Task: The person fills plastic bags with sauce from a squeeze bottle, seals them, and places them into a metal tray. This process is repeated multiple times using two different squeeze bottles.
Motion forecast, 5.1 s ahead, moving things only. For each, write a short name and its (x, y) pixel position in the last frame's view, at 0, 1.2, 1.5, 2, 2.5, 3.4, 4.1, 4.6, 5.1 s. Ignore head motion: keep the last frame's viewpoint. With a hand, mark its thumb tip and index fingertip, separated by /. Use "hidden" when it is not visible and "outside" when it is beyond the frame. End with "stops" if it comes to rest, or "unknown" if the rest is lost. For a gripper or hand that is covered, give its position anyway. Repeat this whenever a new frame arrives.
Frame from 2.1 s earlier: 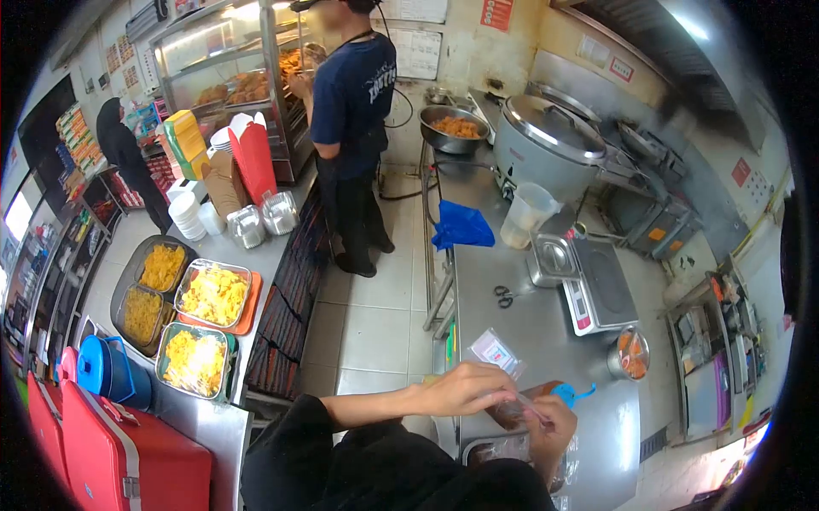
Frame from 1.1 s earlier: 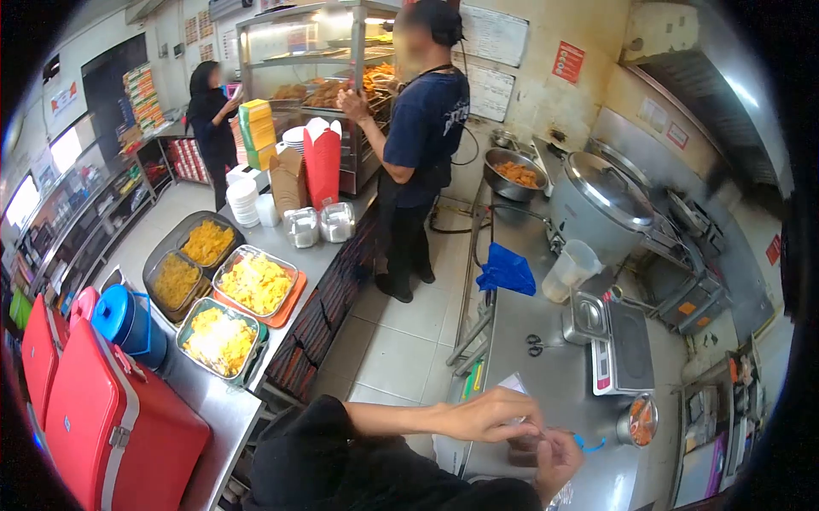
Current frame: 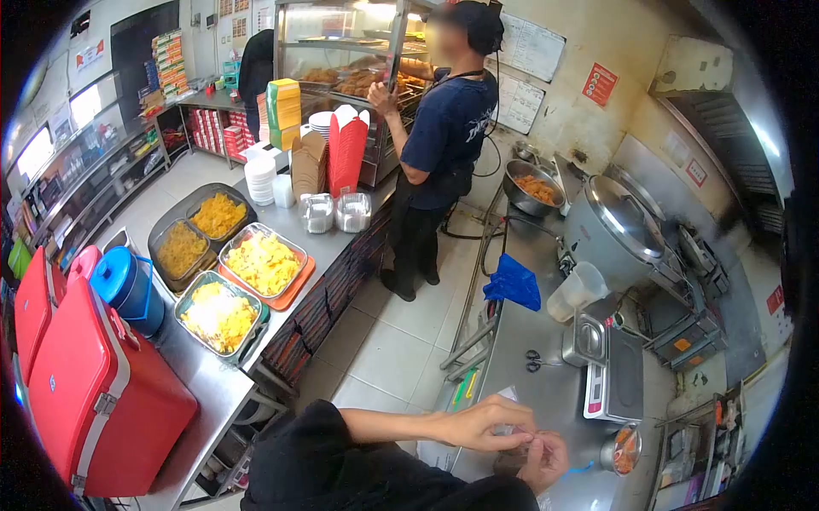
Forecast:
small clear zip bag: (516, 451) (514, 431) (512, 444) (517, 433) (495, 412) outside (481, 501) stops
small clear zip bag: hidden hidden hidden hidden hidden (512, 431) (537, 446) (517, 407) (504, 398)
left hand: (527, 440)/(528, 436) (513, 428)/(502, 421) (510, 425)/(500, 419) (516, 424)/(505, 418) (484, 406)/(473, 399) (514, 432)/(529, 414) (531, 436)/(545, 427) (503, 415)/(501, 418) (490, 408)/(479, 409)
right hand: (533, 443)/(535, 440) (506, 426)/(510, 427) (513, 437)/(517, 436) (528, 429)/(532, 427) (478, 404)/(486, 404) outside (547, 452)/(551, 446) (520, 415)/(529, 413) (503, 407)/(505, 407)

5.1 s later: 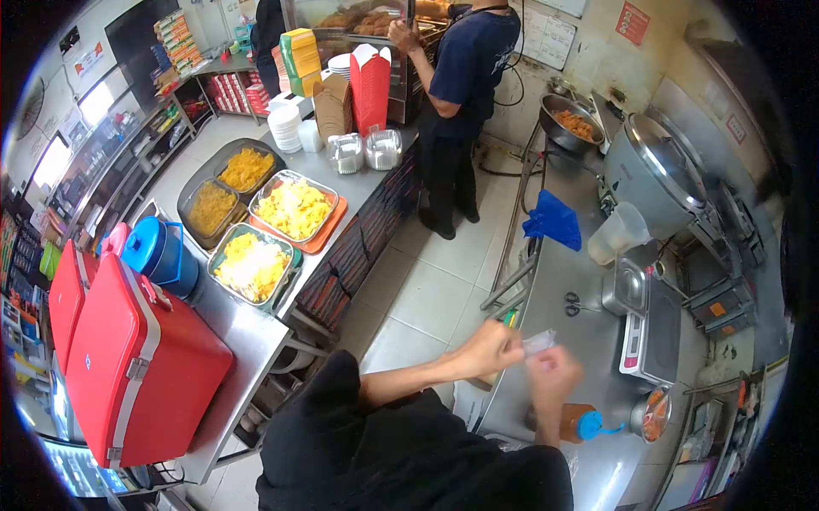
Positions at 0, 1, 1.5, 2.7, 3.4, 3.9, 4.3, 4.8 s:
sauce squeeze bottle with blue cap: (573, 422) (574, 417) (653, 428) (575, 419) stops
small clear zip bag: (539, 342) (527, 380) (537, 404) (554, 418) (556, 422) (561, 434) (544, 435) (511, 472)
left hand: (523, 353)/(512, 354) (550, 400)/(562, 376) (555, 436)/(578, 411) (569, 407)/(577, 398) (564, 419)/(563, 415) (569, 422)/(568, 413) (570, 416)/(567, 412) (560, 439)/(561, 435)
right hand: (537, 352)/(540, 353) (554, 413)/(585, 424) (642, 434)/(663, 420) (569, 423)/(600, 419) (568, 427)/(576, 425) (568, 418)/(573, 418) (583, 445)/(585, 448) (530, 508)/(529, 509)

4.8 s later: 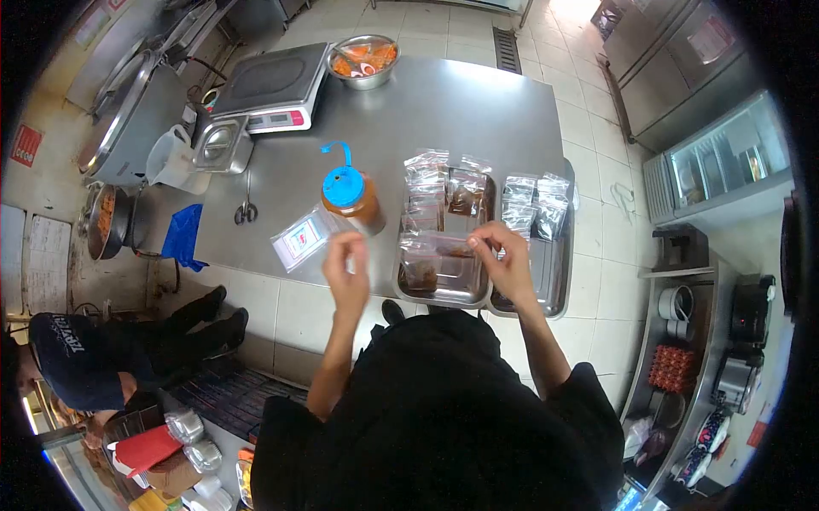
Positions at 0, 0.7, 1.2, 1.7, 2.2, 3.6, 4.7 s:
labelled pack of zip bags: (305, 238) (336, 255) (353, 267) (321, 238) (308, 247) stops
small clear zip bag: (438, 247) (426, 263) (417, 274) stops
small clear zip bag: hidden hidden hidden hidden hidden (304, 326) (305, 273)
bunch of empty clear zip bags: hidden hidden hidden (363, 222) (376, 261) (292, 339) hidden
left hand: (363, 243)/(359, 240) (339, 261)/(310, 244) (360, 281)/(330, 251) (344, 254)/(292, 222) (365, 249)/(374, 242) (297, 323)/(303, 328) (324, 275)/(301, 253)
right hand: (471, 243)/(475, 242) (336, 257)/(335, 246) (353, 256)/(354, 247) (396, 213)/(400, 210) (381, 243)/(387, 219) (315, 321)/(310, 314) (343, 221)/(365, 168)

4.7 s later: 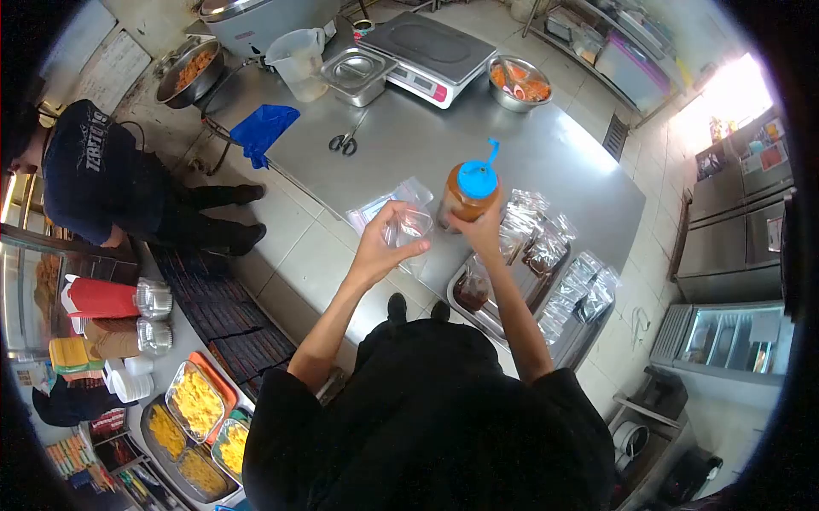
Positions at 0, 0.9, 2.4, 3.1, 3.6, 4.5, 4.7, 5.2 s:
sauce squeeze bottle with blue cap: (471, 195) (551, 120) (478, 205) stops
small clear zip bag: (409, 233) (443, 254) (514, 312) (514, 316) (504, 323) (495, 330) (484, 354) (504, 291)
bunch of empty clear zip bags: hidden hidden hidden (549, 319) (547, 336) hidden hidden hidden
left hand: (428, 244)/(415, 213) (452, 280)/(451, 218) (565, 318)/(564, 313) (568, 333)/(564, 319) (564, 356)/(555, 333) (549, 337)/(544, 327) (528, 352)/(526, 340) (521, 279)/(517, 276)
right hand: (452, 208)/(498, 177) (548, 149)/(534, 136) (579, 365)/(583, 363) (577, 362)/(579, 357) (562, 368)/(572, 365) (561, 376)/(569, 372) (530, 357)/(538, 353) (552, 298)/(555, 295)

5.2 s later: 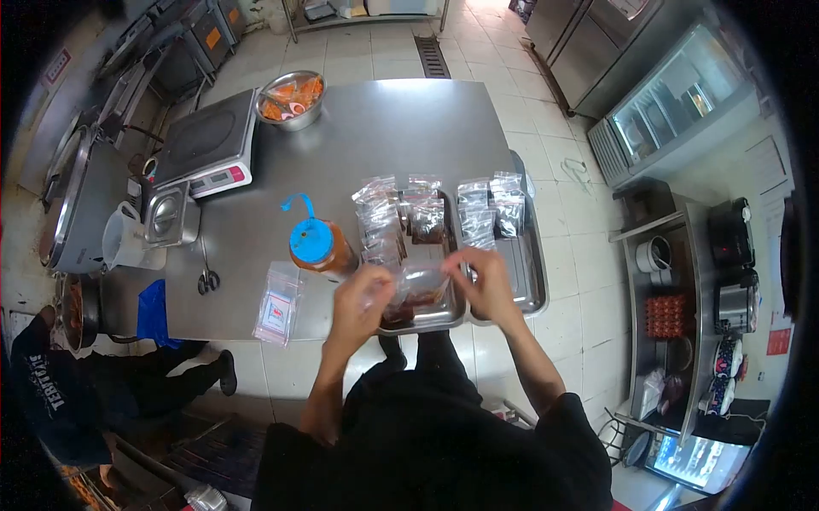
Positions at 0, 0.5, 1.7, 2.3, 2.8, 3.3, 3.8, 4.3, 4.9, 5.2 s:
small clear zip bag: (415, 289) (391, 301) stops
bunch of empty clear zip bags: hidden (350, 386) (312, 474) outside hidden hidden hidden hidden (306, 355) (301, 389)
left hand: (395, 294)/(388, 296) (318, 343)/(335, 334) (323, 494)/(362, 490) (173, 508)/(172, 500) (139, 427)/(139, 418) (117, 406)/(110, 391) (109, 415)/(89, 387) (116, 398)/(80, 335) (279, 342)/(278, 305) (283, 349)/(292, 344)
right hand: (449, 270)/(449, 265) (597, 475)/(578, 507) outside unknown

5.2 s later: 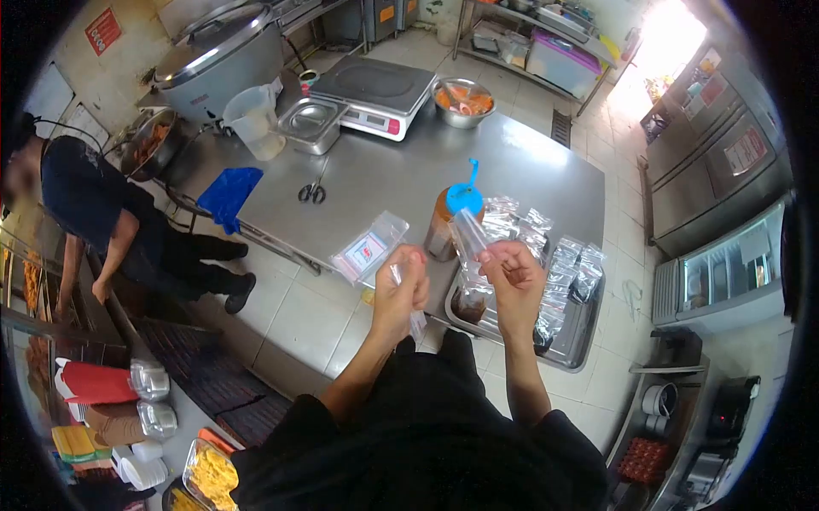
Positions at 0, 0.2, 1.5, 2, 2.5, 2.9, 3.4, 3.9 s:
sauce squeeze bottle with blue cap: (452, 217) (452, 217) (452, 217) (452, 217) (452, 217) (449, 211) (497, 141) (450, 223)
small clear zip bag: (470, 245) (447, 263) (440, 273) (453, 258) (449, 282) (407, 270) (422, 284) (397, 271)
bunch of empty clear zip bags: (407, 300) (412, 290) (412, 289) (432, 276) hidden hidden hidden hidden
left hand: (420, 255)/(427, 257) (445, 274)/(447, 279) (445, 281)/(445, 284) (442, 270)/(432, 275) (438, 292)/(449, 260) (416, 278)/(409, 249) (431, 293)/(427, 253) (419, 284)/(415, 252)
right hand: (486, 254)/(489, 249) (462, 285)/(467, 274) (452, 296)/(455, 275) (468, 265)/(474, 260) (457, 279)/(458, 272) (436, 230)/(460, 191) (495, 170)/(482, 163) (452, 223)/(448, 191)

